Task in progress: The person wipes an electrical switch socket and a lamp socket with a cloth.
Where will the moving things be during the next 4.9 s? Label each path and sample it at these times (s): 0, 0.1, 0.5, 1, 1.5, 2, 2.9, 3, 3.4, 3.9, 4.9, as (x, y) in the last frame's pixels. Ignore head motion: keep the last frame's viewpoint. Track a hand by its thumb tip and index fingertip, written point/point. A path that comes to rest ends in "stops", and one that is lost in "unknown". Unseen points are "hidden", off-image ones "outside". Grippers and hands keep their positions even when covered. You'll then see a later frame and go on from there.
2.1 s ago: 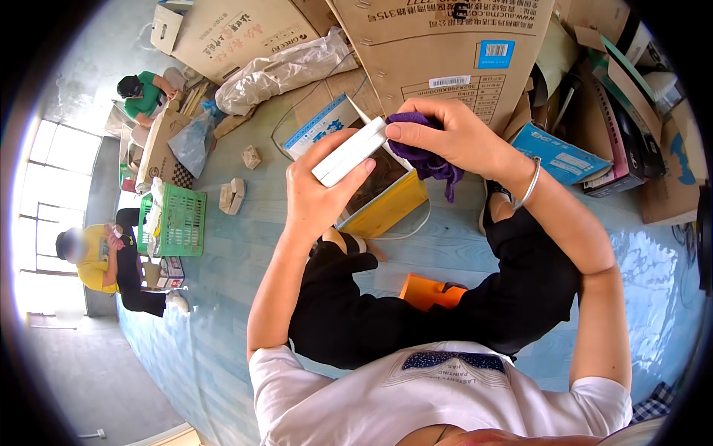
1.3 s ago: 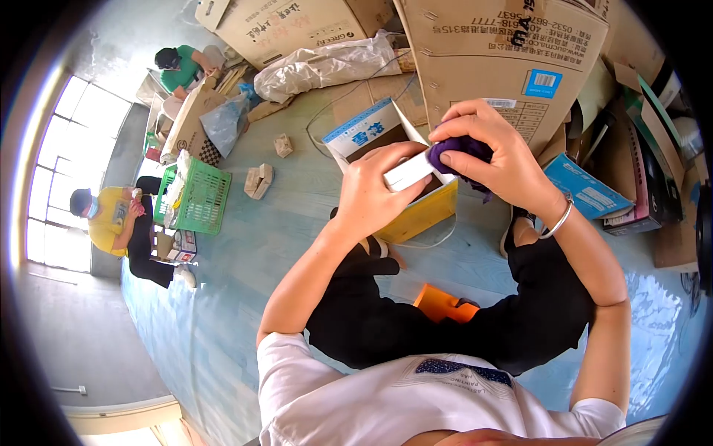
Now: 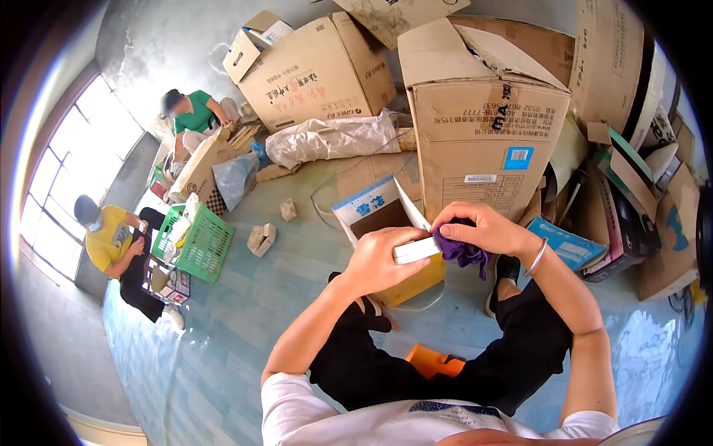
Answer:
white electrical socket plate: (417, 250) (418, 250) (423, 253) (424, 258) (428, 256) (424, 264) (433, 261) (433, 262) (433, 264) (430, 263) (423, 253)
purple cloth: (461, 244) (462, 246) (457, 244) (446, 249) (450, 247) (446, 253) (462, 249) (461, 250) (462, 252) (462, 252) (459, 240)
left hand: (425, 262)/(423, 236) (426, 263)/(424, 237) (425, 269)/(424, 244) (430, 269)/(425, 252) (432, 270)/(429, 251) (437, 278)/(433, 263) (435, 276)/(435, 255) (434, 279)/(433, 258) (434, 281)/(432, 260) (433, 279)/(433, 258) (431, 272)/(430, 247)
right hand: (443, 233)/(437, 230) (443, 232)/(437, 232) (444, 248)/(439, 238) (438, 257)/(433, 245) (441, 253)/(438, 239) (436, 258)/(436, 246) (450, 256)/(449, 244) (449, 257)/(446, 246) (449, 259)/(445, 248) (449, 256)/(444, 246) (451, 257)/(442, 234)

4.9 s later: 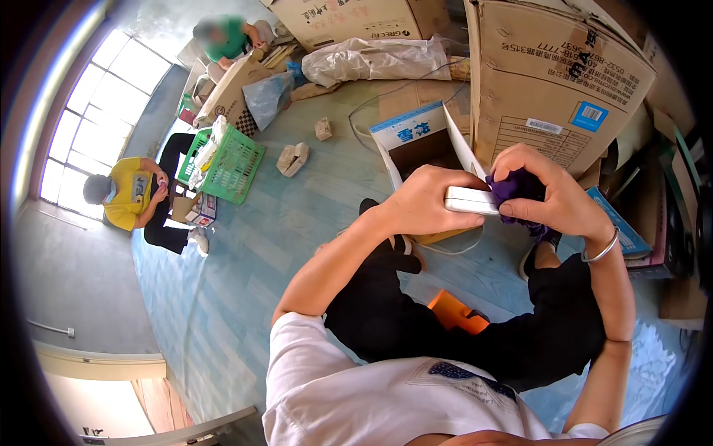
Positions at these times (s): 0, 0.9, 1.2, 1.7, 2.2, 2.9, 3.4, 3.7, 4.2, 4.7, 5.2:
white electrical socket plate: (472, 201) (474, 204) (476, 205) (475, 207) (475, 219) (471, 201) (476, 193) (546, 60) outside (381, 94) (372, 121)
purple cloth: (520, 196) (518, 200) (519, 201) (514, 201) (485, 194) (510, 196) (523, 205) (514, 197) (492, 207) (500, 229) (514, 234)
left hand: (479, 226)/(482, 195) (478, 227)/(480, 199) (480, 229)/(481, 198) (480, 230)/(481, 202) (494, 243)/(493, 217) (477, 223)/(478, 192) (475, 208)/(478, 183) (538, 99)/(530, 66) (451, 13)/outside (385, 87)/(379, 88) (373, 109)/(370, 112)
right hand: (507, 216)/(501, 184) (509, 209)/(503, 197) (510, 209)/(504, 195) (503, 211)/(498, 194) (479, 213)/(473, 202) (500, 204)/(495, 190) (507, 175)/(495, 173) (509, 157)/(496, 162) (479, 176)/(474, 184) (483, 210)/(478, 211) (495, 219)/(490, 216)

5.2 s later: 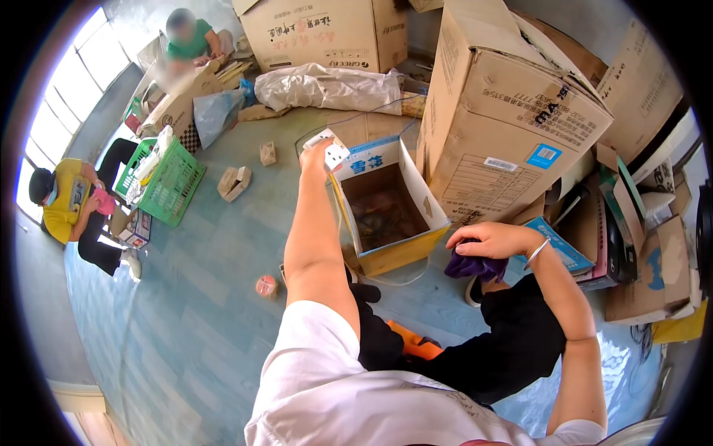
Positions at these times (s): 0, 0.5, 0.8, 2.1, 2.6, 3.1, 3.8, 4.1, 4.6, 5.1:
white electrical socket plate: (330, 149) (328, 141) (356, 99) (443, 195) (442, 208) (452, 194) (454, 202) (453, 207) stops
purple cloth: (476, 263) (476, 250) (496, 196) (476, 191) (476, 198) (509, 182) (492, 200) (489, 203) (492, 208) (493, 210)
left hand: (333, 138)/(328, 141) (336, 130)/(331, 132) (364, 92)/(357, 91) (463, 199)/(463, 176) (455, 204)/(455, 184) (458, 204)/(454, 176) (454, 217)/(454, 191) (455, 222)/(454, 194) stops
right hand: (459, 250)/(450, 248) (464, 242)/(453, 233) (500, 167)/(483, 165) (477, 187)/(482, 176) (479, 187)/(481, 175) (512, 164)/(509, 158) (482, 197)/(478, 179) (477, 198)/(475, 181) (478, 198)/(477, 185) (480, 201)/(475, 188)

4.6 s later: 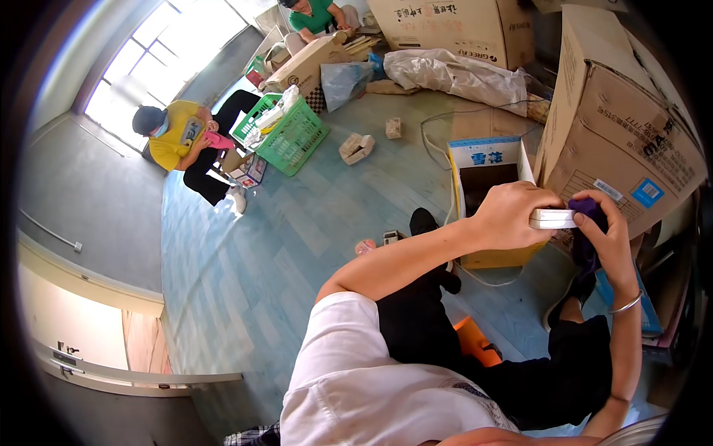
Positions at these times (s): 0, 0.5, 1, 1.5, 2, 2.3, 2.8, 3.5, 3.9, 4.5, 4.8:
white electrical socket plate: (554, 219) (552, 219) (551, 219) (555, 224) (555, 226) (553, 228) (556, 211) (556, 208) (555, 209) (545, 181) (552, 190)
purple cloth: (587, 229) (588, 231) (591, 231) (597, 231) (591, 233) (590, 233) (595, 233) (594, 233) (596, 225) (544, 214) (602, 210)
left hand: (550, 233)/(557, 208) (547, 234)/(557, 209) (551, 232)/(555, 207) (557, 240)/(565, 217) (555, 237)/(563, 215) (553, 234)/(563, 212) (567, 225)/(563, 201) (561, 212)/(562, 197) (559, 199)/(562, 196) (539, 166)/(545, 173) (548, 167)/(555, 173)
right hand: (577, 215)/(579, 202) (578, 218)/(577, 204) (580, 217)/(579, 204) (592, 213)/(587, 201) (586, 226)/(583, 211) (586, 225)/(580, 209) (594, 207)/(586, 196) (592, 207)/(585, 196) (595, 202)/(589, 191) (547, 217)/(554, 209) (600, 189)/(604, 182)

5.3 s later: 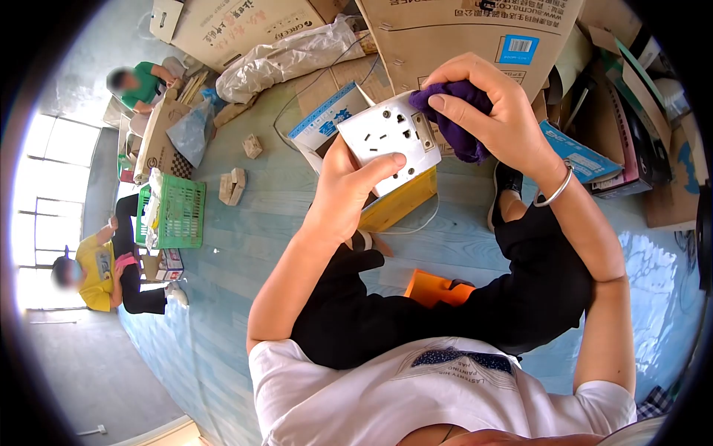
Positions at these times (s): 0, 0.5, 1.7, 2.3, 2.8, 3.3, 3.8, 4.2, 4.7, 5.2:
white electrical socket plate: (389, 143) (398, 156) (397, 139) (376, 143) (393, 173) (399, 141) (394, 117) (387, 154) (433, 157) (411, 147)
purple cloth: (458, 117) (418, 135) (466, 126) (450, 147) (455, 143) (469, 137) (467, 127) (399, 124) (436, 114) (434, 118)
left hand: (400, 157)/(393, 126) (417, 166)/(401, 130) (405, 165)/(387, 117) (350, 109)/(371, 101) (375, 121)/(385, 122) (351, 112)/(373, 106) (398, 138)/(397, 116) (420, 158)/(410, 127) (442, 180)/(433, 148) (422, 163)/(398, 120)
right hand: (440, 100)/(435, 84) (414, 146)/(396, 119) (437, 103)/(429, 88) (423, 160)/(409, 120) (427, 128)/(411, 98) (434, 114)/(416, 106) (441, 82)/(429, 76) (418, 135)/(400, 82) (423, 107)/(419, 87) (419, 112)/(406, 87)

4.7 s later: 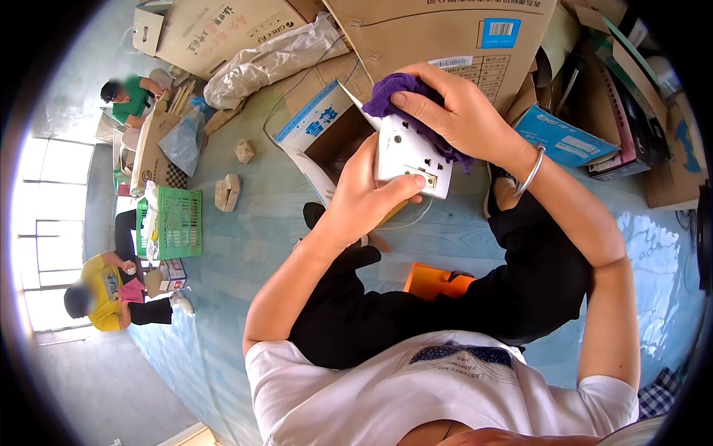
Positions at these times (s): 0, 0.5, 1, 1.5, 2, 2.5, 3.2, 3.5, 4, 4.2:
white electrical socket plate: (412, 154) (390, 145) (376, 122) (352, 137) (357, 154) (355, 151) (390, 162) (365, 153) (361, 112) (362, 111)
purple cloth: (412, 109) (409, 114) (444, 111) (430, 116) (431, 120) (430, 114) (449, 127) (455, 126) (436, 105) (396, 129)
left hand: (423, 178)/(413, 144) (402, 162)/(375, 119) (334, 122)/(352, 108) (313, 122)/(343, 110) (325, 120)/(368, 111) (319, 120)/(358, 112) (362, 147)/(378, 123) (320, 132)/(335, 117) (312, 121)/(341, 112) (331, 117)/(362, 111)
right hand: (396, 104)/(393, 83) (391, 110)/(379, 84) (432, 57)/(407, 69) (422, 66)/(394, 84) (422, 69)/(394, 91) (427, 64)/(388, 78) (415, 70)/(392, 72) (439, 49)/(406, 78) (443, 42)/(403, 62) (382, 155)/(364, 70)

